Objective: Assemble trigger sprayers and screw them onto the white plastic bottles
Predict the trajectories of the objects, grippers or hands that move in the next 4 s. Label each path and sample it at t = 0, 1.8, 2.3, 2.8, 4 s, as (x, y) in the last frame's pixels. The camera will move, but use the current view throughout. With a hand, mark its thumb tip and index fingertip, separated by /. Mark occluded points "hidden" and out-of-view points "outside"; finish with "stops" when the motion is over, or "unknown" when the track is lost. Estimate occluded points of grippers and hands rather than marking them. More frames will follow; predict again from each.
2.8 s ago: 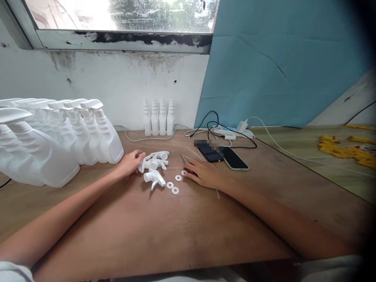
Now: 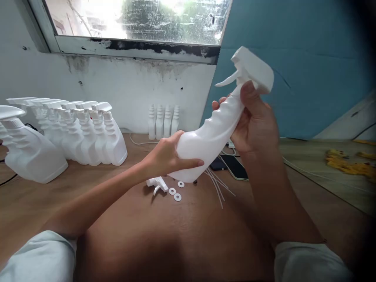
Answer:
white plastic bottle: (203, 145) (145, 121) (145, 122) hidden (146, 123)
white trigger sprayer head: (251, 70) hidden hidden hidden (164, 201)
left hand: (204, 163)/(191, 143) (148, 129)/(144, 127) (149, 131)/(146, 129) (157, 110)/(156, 109) (167, 212)/(171, 187)

